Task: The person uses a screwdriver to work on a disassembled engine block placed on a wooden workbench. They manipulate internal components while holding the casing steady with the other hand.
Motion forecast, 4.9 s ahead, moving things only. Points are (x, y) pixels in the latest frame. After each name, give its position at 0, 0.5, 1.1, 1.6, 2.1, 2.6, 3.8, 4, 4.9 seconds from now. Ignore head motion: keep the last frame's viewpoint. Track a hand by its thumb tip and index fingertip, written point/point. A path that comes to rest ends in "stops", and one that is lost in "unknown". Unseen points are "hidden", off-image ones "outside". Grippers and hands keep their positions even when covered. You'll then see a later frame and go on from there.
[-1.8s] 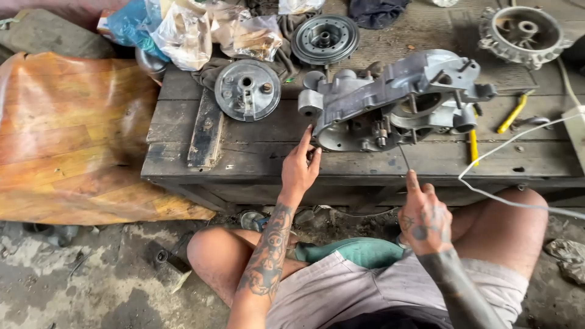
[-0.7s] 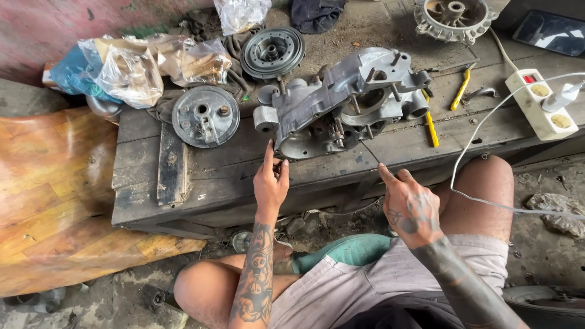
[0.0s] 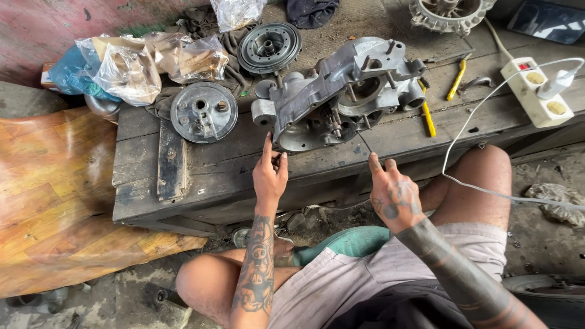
black-handled screwdriver: (372, 154) (373, 157) (383, 163) (360, 145) (372, 169) (371, 165) (371, 173) (364, 159) (370, 165)
right hand: (380, 189)/(376, 155) (375, 182)/(373, 153) (394, 169)/(380, 156) (365, 145)/(359, 135) (370, 189)/(375, 168) (372, 179)/(372, 160) (377, 189)/(378, 170) (367, 169)/(368, 155) (373, 182)/(373, 162)

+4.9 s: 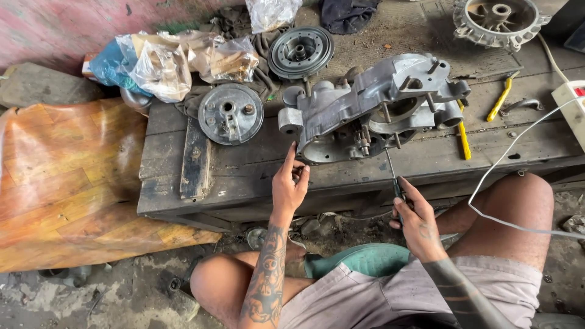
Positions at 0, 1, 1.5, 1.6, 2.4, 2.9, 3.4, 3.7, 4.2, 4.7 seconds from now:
black-handled screwdriver: (396, 183) (390, 152) (399, 177) (396, 178) (391, 171) (389, 182) (392, 188) (391, 187) (392, 180) (391, 190)
right hand: (397, 201)/(400, 180) (391, 178)/(391, 150) (394, 201)/(398, 180) (393, 192)/(395, 177) (387, 176)/(387, 164) (386, 185)/(387, 179) (386, 194)/(388, 192) (386, 193)/(390, 194) (389, 186)/(388, 179) (387, 195)/(380, 192)

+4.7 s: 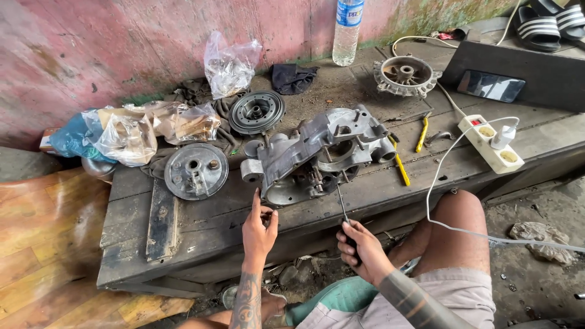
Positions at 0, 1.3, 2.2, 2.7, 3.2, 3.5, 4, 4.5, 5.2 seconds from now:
black-handled screwdriver: (346, 220) (347, 220) (354, 218) (348, 216) (343, 224) (345, 222) (346, 222) (339, 240) (331, 232)
right hand: (344, 225)/(338, 223) (350, 219)/(342, 221) (359, 215)/(357, 227) (351, 211)/(341, 219) (340, 223)/(338, 230) (343, 220)/(341, 226) (348, 223)/(344, 228) (339, 244)/(334, 249) (333, 238)/(325, 235)

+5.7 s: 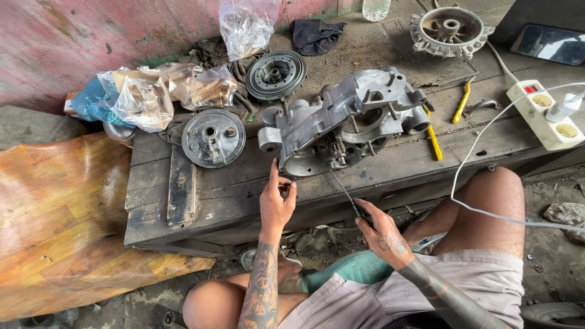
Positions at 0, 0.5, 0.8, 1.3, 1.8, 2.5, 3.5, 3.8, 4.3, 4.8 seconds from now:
black-handled screwdriver: (355, 206) (357, 202) (353, 194) (340, 186) (359, 210) (356, 206) stops
right hand: (360, 219)/(357, 202) (362, 216)/(354, 194) (357, 207)/(352, 189) (341, 199)/(341, 182) (367, 227)/(358, 207) (361, 217)/(351, 202) (362, 215)/(349, 202) (364, 212)/(352, 199) (360, 214)/(350, 200) (359, 214)/(348, 201)

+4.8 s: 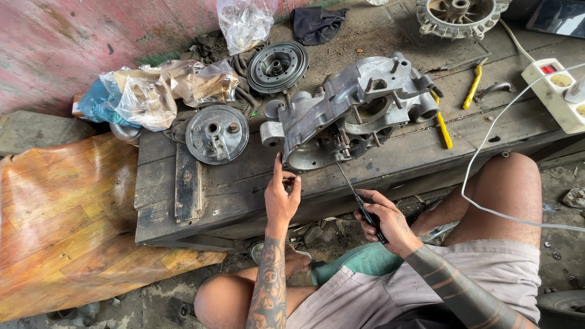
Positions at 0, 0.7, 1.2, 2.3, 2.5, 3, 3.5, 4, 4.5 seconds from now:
black-handled screwdriver: (358, 199) (345, 188) (366, 205) (353, 193) (347, 181) (361, 200) (358, 201) (357, 200) (355, 196)
right hand: (366, 206)/(355, 193) (345, 192)/(342, 178) (370, 220)/(367, 201) (354, 203)/(352, 187) (349, 188)/(347, 175) (360, 216)/(361, 200) (360, 218)/(359, 201) (358, 219)/(357, 202) (354, 211)/(352, 195)

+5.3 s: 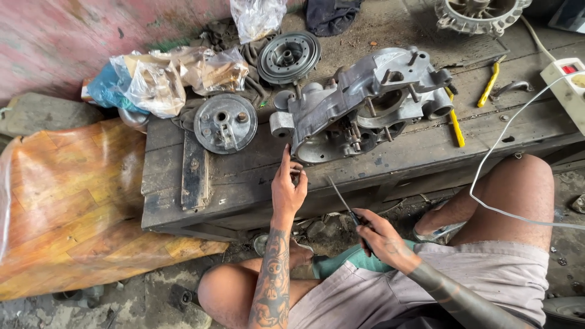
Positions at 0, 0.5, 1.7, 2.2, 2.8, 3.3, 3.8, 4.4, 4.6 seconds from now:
black-handled screwdriver: (352, 213) (343, 197) (331, 216) (339, 203) (325, 190) (325, 199) (331, 204) (322, 198) (315, 186)
right hand: (358, 227)/(350, 212) (346, 212)/(344, 189) (337, 235)/(334, 211) (345, 218)/(341, 202) (323, 200)/(324, 186) (321, 216)/(326, 196) (337, 215)/(330, 201) (326, 200)/(321, 189) (315, 188)/(312, 181)

